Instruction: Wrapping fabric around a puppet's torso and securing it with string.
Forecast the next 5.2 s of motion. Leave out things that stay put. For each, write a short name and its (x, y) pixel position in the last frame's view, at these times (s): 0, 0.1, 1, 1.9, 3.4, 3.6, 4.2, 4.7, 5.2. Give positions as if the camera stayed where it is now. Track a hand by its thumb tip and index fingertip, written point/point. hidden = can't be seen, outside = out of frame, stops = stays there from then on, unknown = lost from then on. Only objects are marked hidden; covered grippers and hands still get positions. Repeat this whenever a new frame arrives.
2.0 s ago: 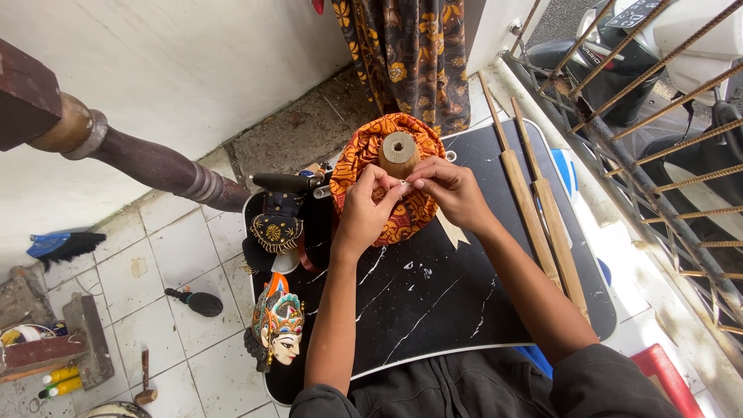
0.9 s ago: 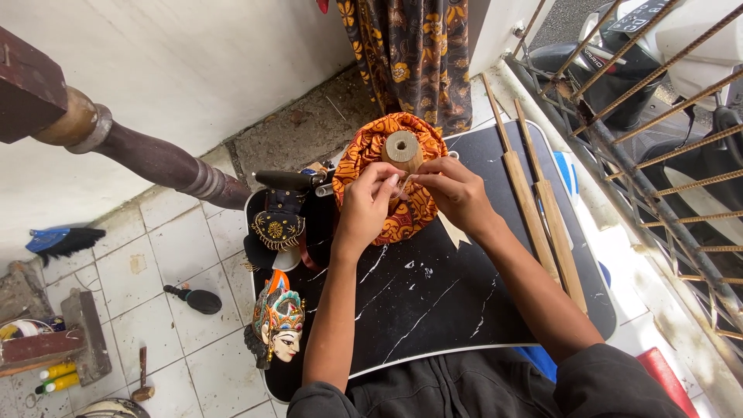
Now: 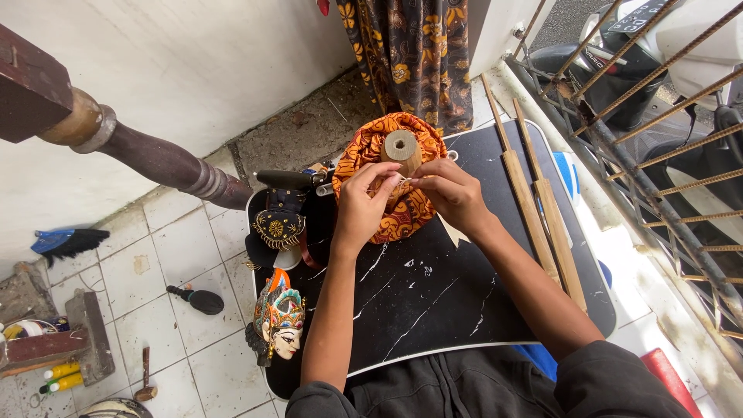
left hand: (397, 175)/(400, 166) (395, 178)/(396, 170) (345, 183)/(348, 175) (363, 180)/(361, 186) (353, 175)/(353, 181) (350, 173)/(351, 181) (358, 176)/(354, 177) (355, 178)/(354, 179) (360, 181)/(358, 182)
right hand: (416, 178)/(411, 187) (417, 179)/(412, 187) (440, 167)/(445, 167) (428, 172)/(426, 171) (433, 166)/(437, 169) (433, 166)/(438, 171) (430, 173)/(430, 165) (434, 175)/(435, 172) (426, 179)/(431, 176)

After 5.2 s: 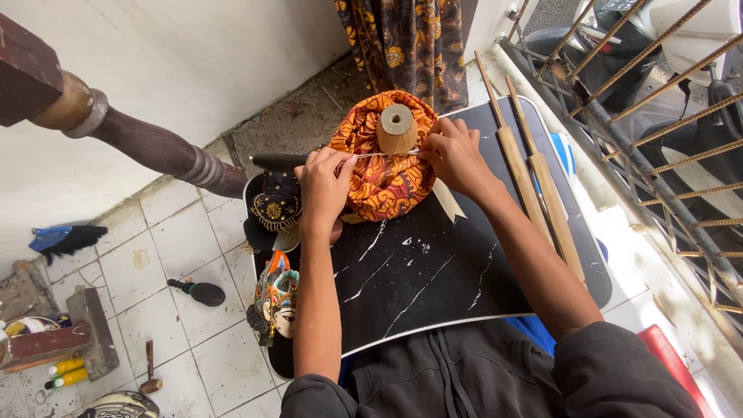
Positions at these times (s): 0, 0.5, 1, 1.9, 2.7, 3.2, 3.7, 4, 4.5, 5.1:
wooden puppet body with orange batik fabric: (387, 154) (387, 154) (387, 154) (381, 159) (391, 156) (388, 141) (374, 148) (370, 155) (375, 156) (382, 174)
white string: (388, 154) (388, 153) (389, 154) (366, 154) (376, 161) (381, 164) (381, 164) hidden hidden hidden
left hand: (355, 160)/(354, 161) (353, 159)/(352, 163) (358, 160)/(351, 153) (358, 165)/(338, 142) (351, 165)/(347, 144) (334, 146)/(339, 140) (342, 125)/(355, 114) (336, 129)/(343, 109) (346, 129)/(339, 107) (378, 146)/(362, 121)
right hand: (421, 156)/(426, 154) (423, 151)/(431, 149) (427, 149)/(426, 137) (396, 150)/(394, 102) (424, 166)/(419, 127) (423, 167)/(442, 135) (416, 181)/(441, 156) (409, 186)/(435, 158) (424, 189)/(450, 126) (412, 159)/(410, 124)

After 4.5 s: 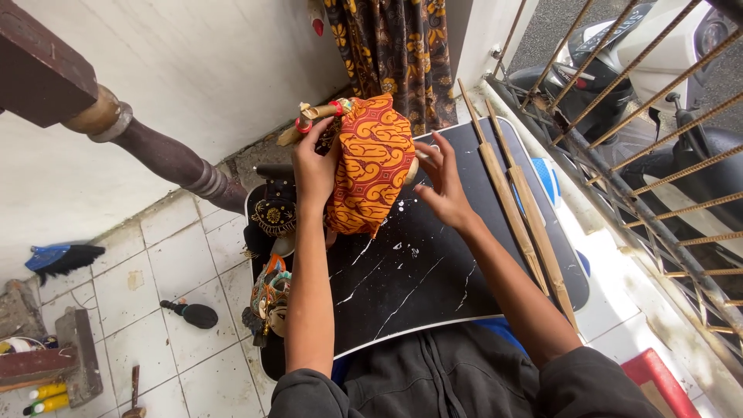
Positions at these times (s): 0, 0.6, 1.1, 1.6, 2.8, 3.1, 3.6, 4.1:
wooden puppet body with orange batik fabric: (367, 160) (372, 173) (375, 172) (386, 195) (396, 202) (400, 201) (393, 201) (393, 204)
left hand: (342, 134)/(335, 115) (369, 147)/(355, 125) (360, 148)/(344, 122) (388, 167)/(379, 150) (363, 207)/(369, 169) (384, 208)/(382, 151) (359, 207)/(371, 156) (361, 219)/(363, 181)
right hand: (410, 188)/(432, 132) (398, 158)/(396, 127) (411, 152)/(425, 127) (402, 189)/(402, 138) (424, 199)/(409, 149) (428, 152)/(419, 149) (412, 188)/(413, 152) (418, 180)/(414, 158)

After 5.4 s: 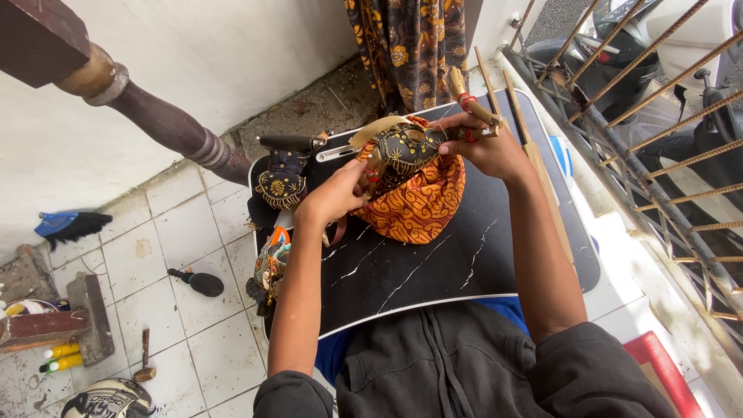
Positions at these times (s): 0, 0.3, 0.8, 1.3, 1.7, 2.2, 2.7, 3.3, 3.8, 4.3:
left hand: (367, 198)/(375, 170) (359, 192)/(368, 169) (342, 200)/(342, 186) (357, 207)/(356, 194) (359, 198)/(364, 192) (386, 193)/(383, 168) (368, 155)/(372, 151) (368, 161)/(362, 159) (381, 146)/(366, 148) (376, 147)/(362, 140)
right hand: (436, 154)/(437, 130) (437, 153)/(440, 131) (438, 152)/(439, 128) (435, 154)/(436, 131) (441, 153)/(444, 130) (440, 157)/(441, 133) (446, 165)/(443, 137) (448, 165)/(442, 139) (449, 166)/(446, 136) (460, 143)/(474, 137)

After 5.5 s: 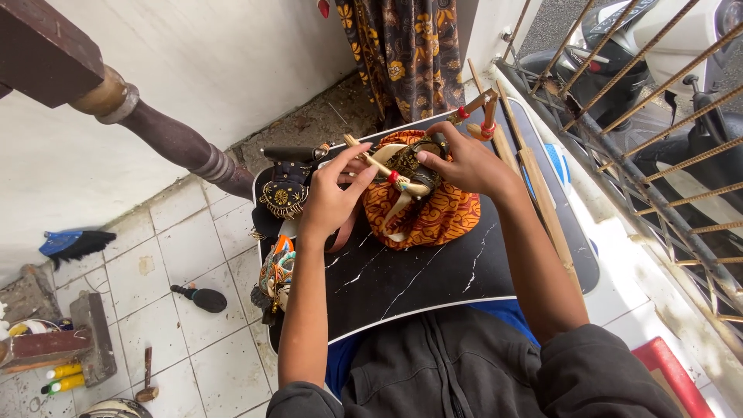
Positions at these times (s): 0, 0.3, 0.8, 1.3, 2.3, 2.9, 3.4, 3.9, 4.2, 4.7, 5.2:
wooden puppet body with orange batik fabric: (420, 189) (420, 193) (434, 198) (443, 197) (416, 187) (419, 193) (416, 185) (409, 174) (409, 163) (438, 147) (438, 147)
left hand: (376, 170)/(371, 146) (365, 175)/(367, 160) (405, 175)/(391, 148) (424, 177)/(407, 131) (387, 132)/(362, 136) (392, 142)/(353, 127) (392, 147)/(391, 138) (388, 138)/(388, 134) (389, 129)/(387, 125) (462, 104)/(462, 99) (504, 100)/(506, 99)
right hand: (417, 155)/(428, 135) (414, 165)/(420, 135) (431, 169)/(411, 147) (444, 163)/(419, 143) (427, 158)/(411, 145) (409, 192)/(394, 169) (406, 175)/(399, 151) (409, 145)/(401, 129) (414, 131)/(406, 112) (490, 108)/(492, 84) (495, 145)/(501, 121)

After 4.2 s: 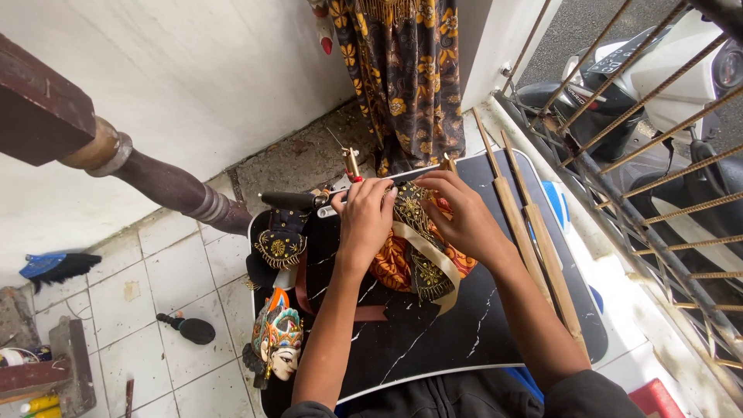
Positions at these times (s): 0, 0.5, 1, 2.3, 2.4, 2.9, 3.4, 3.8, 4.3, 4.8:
wooden puppet body with orange batik fabric: (416, 236) (447, 224) (447, 224) (416, 245) (415, 242) (408, 230) (405, 223) (401, 208) (372, 106) (365, 113)
long tapered wooden rod: (514, 221) (514, 221) (505, 228) (444, 238) (440, 235) (439, 229) (427, 220) (425, 207) (431, 182) (429, 188)
left hand: (394, 191)/(392, 185) (471, 178)/(471, 170) (512, 169)/(514, 166) (407, 204)/(377, 223) (410, 203)/(378, 222) (408, 211)/(387, 201) (404, 205)/(377, 181) (392, 187)/(370, 174) (330, 67)/(333, 86) (323, 91)/(326, 111)
right hand: (422, 203)/(414, 185) (499, 180)/(501, 156) (500, 203)/(506, 178) (426, 208)/(436, 204) (422, 207)/(433, 204) (418, 200)/(430, 200) (409, 191)/(422, 192) (410, 182)/(413, 167) (415, 172)/(420, 140) (407, 174)/(401, 162)

